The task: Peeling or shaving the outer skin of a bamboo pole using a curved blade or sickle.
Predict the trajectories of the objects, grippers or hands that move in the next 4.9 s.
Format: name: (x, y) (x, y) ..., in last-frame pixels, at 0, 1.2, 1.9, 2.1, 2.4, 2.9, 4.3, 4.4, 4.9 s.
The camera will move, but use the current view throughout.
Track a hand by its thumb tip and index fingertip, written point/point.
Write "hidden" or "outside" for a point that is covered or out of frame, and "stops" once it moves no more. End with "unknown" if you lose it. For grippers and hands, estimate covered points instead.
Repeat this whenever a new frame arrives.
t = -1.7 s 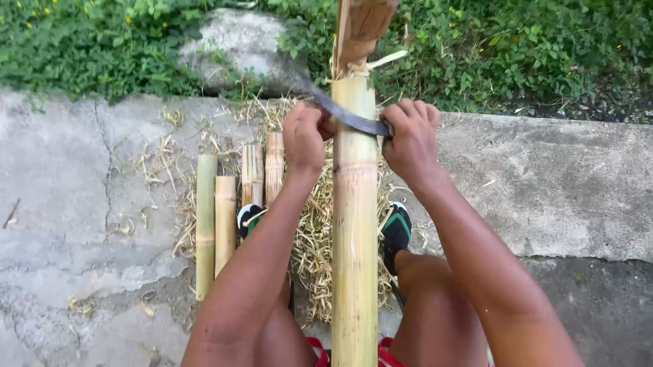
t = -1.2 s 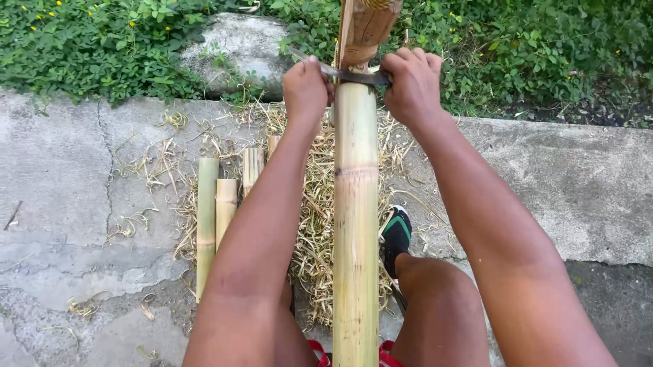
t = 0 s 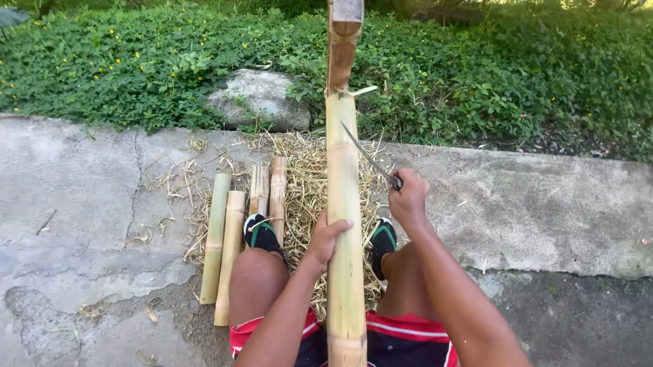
curved metal blade: (374, 163) (329, 110) (331, 120) (332, 109) (339, 88) (343, 88) (345, 80) (337, 101) (345, 83)
left hand: (349, 222)/(343, 207) (297, 93)/(308, 104) (300, 102)/(310, 114) (304, 91)/(314, 104) (307, 65)/(315, 79) (311, 64)/(319, 80) (310, 57)/(319, 72) (309, 73)/(315, 88) (313, 55)/(316, 75)
right hand: (396, 184)/(393, 179) (365, 108)/(361, 108) (367, 112)/(363, 113) (370, 106)/(364, 103) (369, 86)/(365, 88) (372, 91)/(367, 90) (373, 80)/(366, 85) (368, 99)/(364, 105) (374, 97)/(368, 88)

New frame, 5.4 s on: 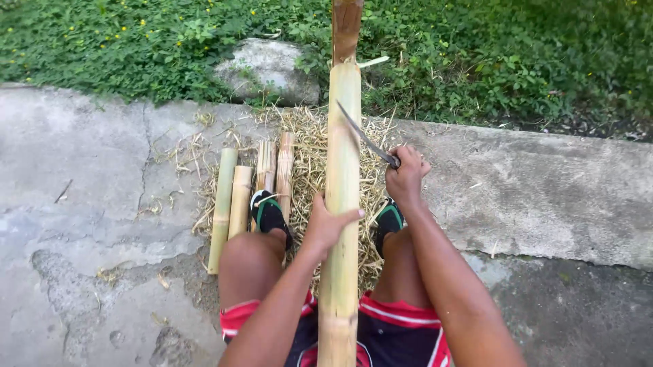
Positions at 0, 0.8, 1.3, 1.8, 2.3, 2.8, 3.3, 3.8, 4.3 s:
curved metal blade: (371, 144) (378, 161) (340, 111) (331, 81) (331, 98) (336, 96) (337, 93) (334, 103) (336, 85)
left hand: (360, 217)/(325, 196) (342, 213)/(344, 203) (313, 127)/(318, 139) (300, 60)/(312, 74) (301, 83)/(312, 95) (308, 76)/(319, 88) (307, 76)/(318, 89) (308, 88)/(316, 98) (306, 68)/(314, 81)
right hand: (393, 165)/(389, 160) (398, 184)/(399, 178) (377, 116)/(369, 108) (369, 83)/(363, 83) (369, 98)/(365, 98) (369, 101)/(363, 96) (369, 93)/(363, 92) (373, 106)/(365, 100) (368, 83)/(364, 80)

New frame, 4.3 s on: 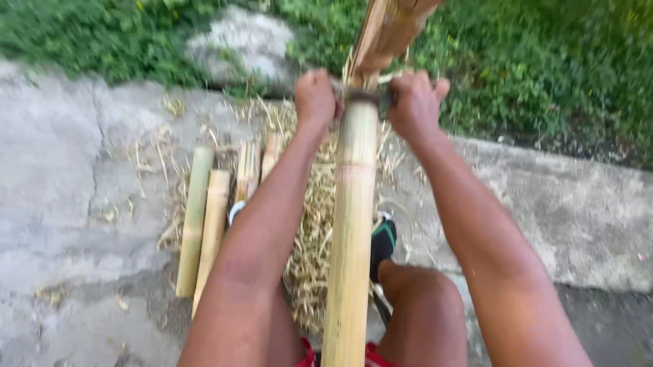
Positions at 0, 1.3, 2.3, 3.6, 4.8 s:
curved metal blade: (357, 96) (363, 89) (364, 107) (417, 178) (353, 97)
long bamboo pole: (350, 236) (350, 236) (350, 236) (360, 251) (346, 231)
left hand: (322, 71)/(331, 88) (333, 51)/(331, 68) (342, 76)/(347, 95) (368, 237)/(368, 214) (323, 76)/(333, 86)
right hand: (394, 98)/(391, 94) (392, 100)/(384, 101) (396, 114)/(391, 116) (433, 205)/(432, 200) (393, 107)/(388, 101)

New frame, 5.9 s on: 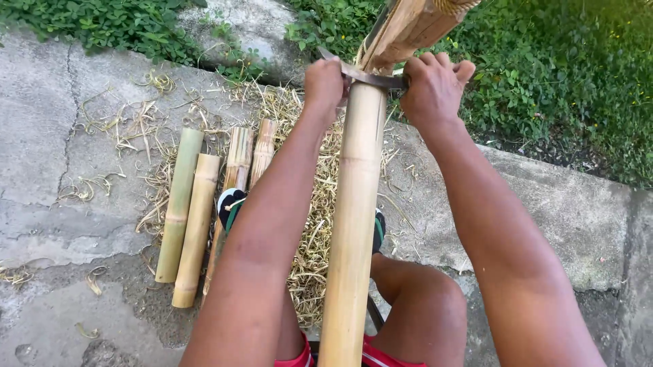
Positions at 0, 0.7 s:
curved metal blade: (365, 79) (361, 113)
left hand: (337, 60)/(346, 71) (331, 96)/(342, 106)
right hand: (413, 81)/(409, 81) (411, 111)/(402, 106)

